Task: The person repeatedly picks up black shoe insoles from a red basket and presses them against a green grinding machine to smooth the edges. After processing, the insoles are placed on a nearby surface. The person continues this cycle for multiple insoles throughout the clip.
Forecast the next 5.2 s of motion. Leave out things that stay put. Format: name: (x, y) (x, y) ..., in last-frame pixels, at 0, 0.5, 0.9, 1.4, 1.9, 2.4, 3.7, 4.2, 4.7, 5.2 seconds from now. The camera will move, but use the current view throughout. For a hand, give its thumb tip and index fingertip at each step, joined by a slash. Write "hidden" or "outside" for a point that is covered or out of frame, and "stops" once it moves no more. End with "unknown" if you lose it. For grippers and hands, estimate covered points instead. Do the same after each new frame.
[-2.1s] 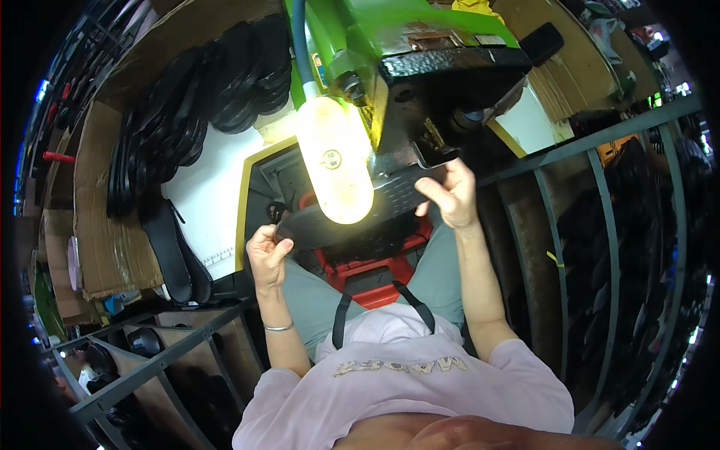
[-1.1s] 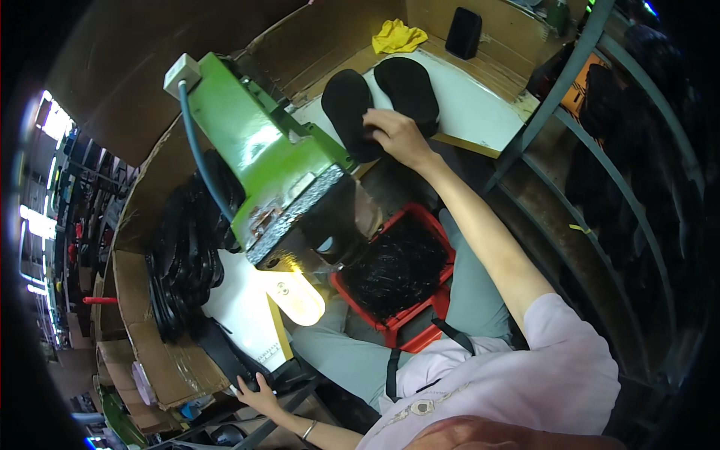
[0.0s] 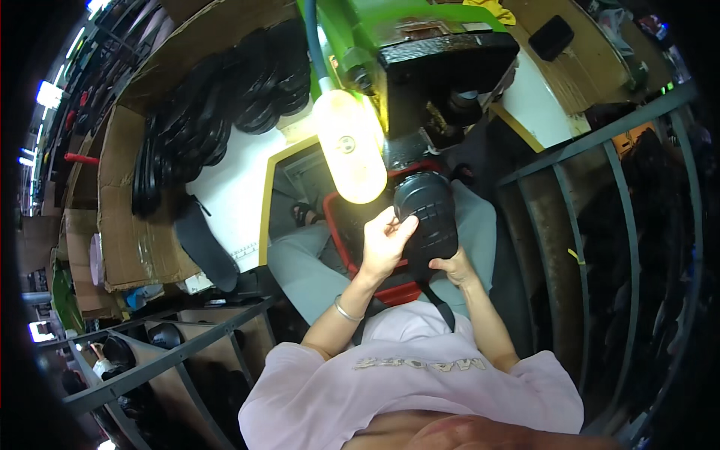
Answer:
black shoe sole: (428, 223) (441, 217) (428, 183) (401, 212) (441, 204) (368, 210) (372, 201) (453, 168) (454, 203) (514, 55)
black shoe sole: (205, 244) (205, 244) (205, 244) (205, 244) (205, 244) (205, 244) (205, 244) (205, 244) (205, 244) (223, 247)
left hand: (417, 220)/(413, 203) (408, 213)/(402, 204) (370, 210)/(352, 183) (390, 227)/(385, 213) (409, 210)/(398, 195) (312, 211)/(304, 198) (324, 215)/(306, 214) (389, 189)/(379, 186) (248, 251)/(237, 247) (246, 288)/(240, 272)
right hand: (425, 264)/(426, 239) (469, 262)/(470, 244) (492, 171)/(496, 153) (394, 193)/(413, 163) (492, 212)/(491, 201) (447, 163)/(452, 150) (464, 152)/(467, 152) (532, 138)/(533, 133) (473, 204)/(483, 183) (499, 87)/(506, 71)

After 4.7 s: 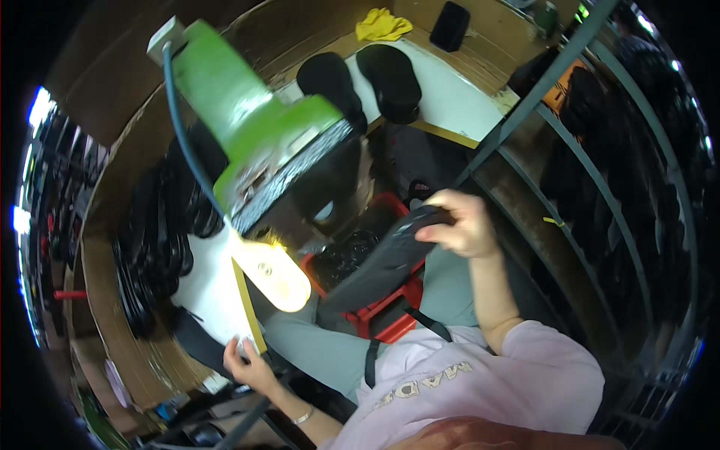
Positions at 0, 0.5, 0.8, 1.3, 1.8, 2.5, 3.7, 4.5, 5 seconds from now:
black shoe sole: (385, 262) (409, 73) (394, 82) stops
black shoe sole: (205, 343) (225, 345) (363, 277) (400, 252) (366, 239) (367, 253) (360, 267) (340, 158) (327, 75)
black shoe sole: hidden hidden hidden hidden hidden hidden hidden (191, 171) (363, 291)
left hand: (246, 341)/(235, 340) (257, 374)/(246, 363) (362, 298)/(347, 295) (365, 249)/(355, 249) (325, 268)/(306, 260) (371, 246)/(362, 235) (371, 293)/(363, 288) (193, 204)/(190, 198) (325, 295)/(321, 292)
right hand: (419, 237)/(422, 213) (411, 106)/(411, 87) (408, 292)/(390, 249) (446, 263)/(441, 239) (413, 169)/(415, 143) (368, 241)/(372, 216) (355, 247)/(363, 227) (350, 137)/(348, 113) (394, 309)/(380, 277)

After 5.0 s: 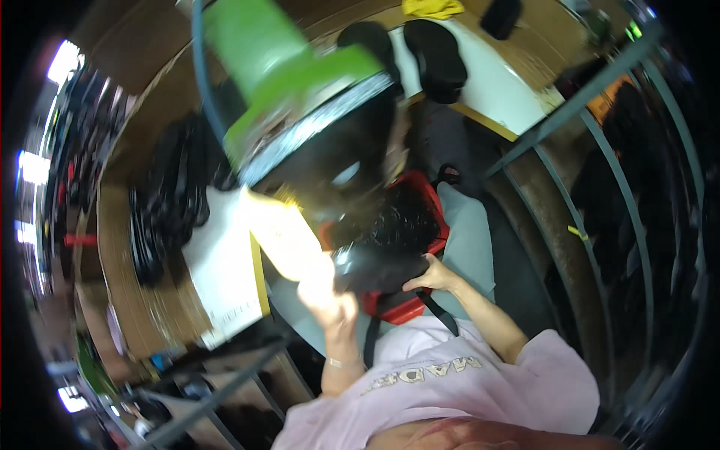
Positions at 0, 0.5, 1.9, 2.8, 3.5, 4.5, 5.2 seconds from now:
black shoe sole: (377, 268) (415, 235) (417, 221) (360, 243) (441, 49) hidden hidden
black shoe sole: hidden hidden hidden hidden (221, 114) (421, 237) (349, 241)
left hand: (336, 268)/(333, 264) (390, 223)/(386, 234) (393, 226)/(384, 216) (313, 275)/(306, 269) (231, 142)/(224, 131) (386, 226)/(379, 216) (298, 258)/(281, 240)
right hand: (405, 290)/(395, 255) (430, 284)/(423, 261) (439, 271)/(431, 253) (378, 218)/(381, 202) (464, 72)/(463, 57) (457, 272)/(454, 243) (410, 197)/(419, 167)

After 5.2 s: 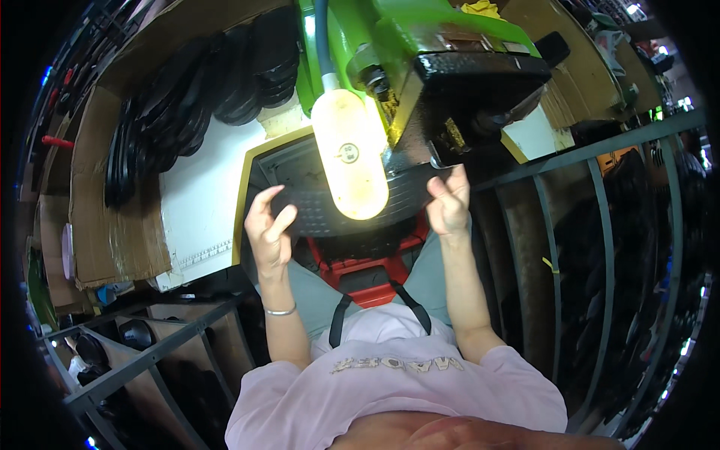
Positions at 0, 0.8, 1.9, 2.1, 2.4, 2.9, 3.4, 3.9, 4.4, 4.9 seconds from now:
black shoe sole: (354, 206) (418, 212) (385, 210) (387, 201) (363, 220) (466, 227) (441, 39) hidden hidden hidden
stack of black shoe soles: (440, 33) (440, 33) (440, 33) (440, 33) (440, 33) (440, 33) (440, 33) (440, 33) (442, 53) (478, 67)
stack of black shoe soles: (484, 67) (484, 67) (484, 67) (484, 67) (484, 67) (484, 67) (484, 67) (484, 63) (464, 63) (494, 99)
left hand: (293, 209)/(279, 186) (398, 199)/(389, 183) (354, 229)/(347, 218) (353, 205)/(342, 193) (322, 226)/(313, 218) (356, 247)/(347, 228) (339, 216)/(338, 213) (390, 117)/(382, 107) (411, 54)/(403, 60) (436, 89)/(436, 89)
right hand: (428, 181)/(444, 157) (443, 256)/(439, 239) (418, 201)/(432, 186) (438, 181)/(444, 170) (402, 196)/(411, 182) (484, 236)/(502, 215) (426, 83)/(430, 67) (500, 66)/(491, 75) (461, 54)/(473, 66) (500, 100)/(493, 104)

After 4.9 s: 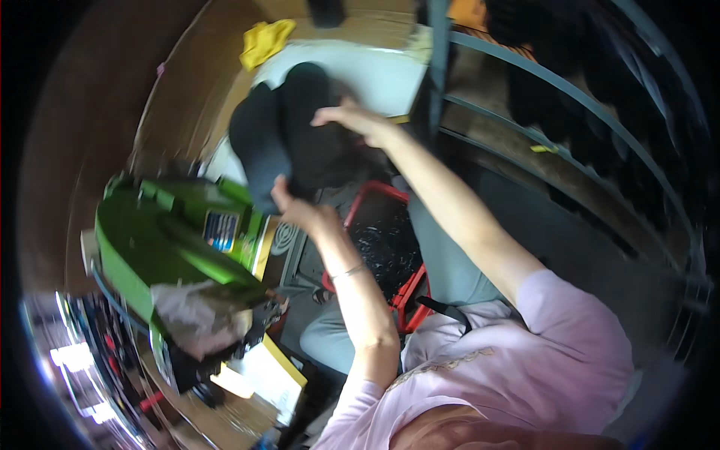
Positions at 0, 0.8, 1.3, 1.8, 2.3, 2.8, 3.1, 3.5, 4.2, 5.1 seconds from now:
stack of black shoe soles: (261, 146) (328, 175) (487, 171) (483, 136) hidden hidden hidden hidden hidden hidden
stack of black shoe soles: (316, 124) (389, 172) (530, 193) (518, 156) hidden hidden hidden hidden hidden hidden
black shoe sole: hidden hidden hidden hidden hidden (172, 327) (170, 332) (237, 417) (352, 289) (309, 328)
left hand: (276, 179)/(281, 171) (340, 221)/(339, 205) (483, 194)/(472, 175) (489, 129)/(483, 119) (480, 156)/(458, 146) (244, 358)/(240, 354) (180, 341)/(181, 341) (267, 410)/(266, 418) (330, 284)/(329, 283) (323, 345)/(314, 342)
right hand: (315, 124)/(339, 105) (407, 182)/(405, 158) (540, 203)/(528, 202) (536, 148)/(531, 148) (539, 147)/(532, 147) (463, 138)/(463, 133) (373, 171)/(373, 171) (364, 301)/(340, 248) (402, 311)/(386, 293) (329, 279)/(321, 256)

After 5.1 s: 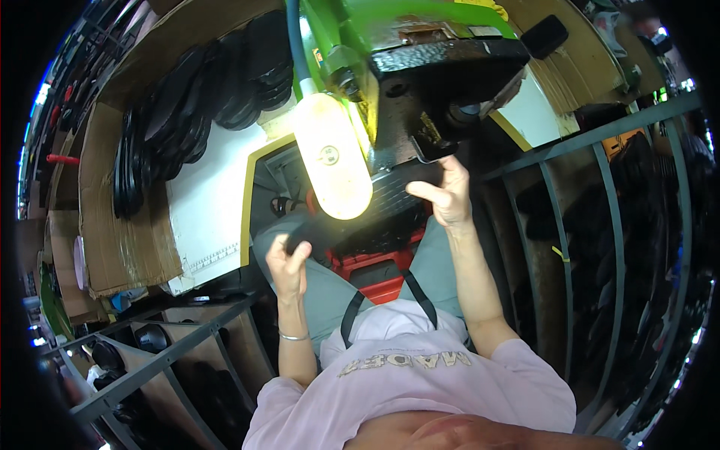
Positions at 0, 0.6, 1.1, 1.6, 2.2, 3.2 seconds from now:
black shoe sole: (362, 210) (407, 209) (396, 195) (364, 215) (487, 45) (498, 88)
black shoe sole: hidden hidden hidden hidden (225, 72) (417, 208)
left hand: (309, 243)/(299, 232) (390, 199)/(381, 187) (338, 200)/(326, 180) (337, 254)/(333, 247) (237, 99)/(234, 93) (415, 180)/(411, 177)
right hand: (409, 187)/(420, 163) (434, 255)/(431, 241) (465, 139)/(465, 130) (386, 187)/(399, 167) (494, 121)/(504, 109) (416, 259)/(414, 238)

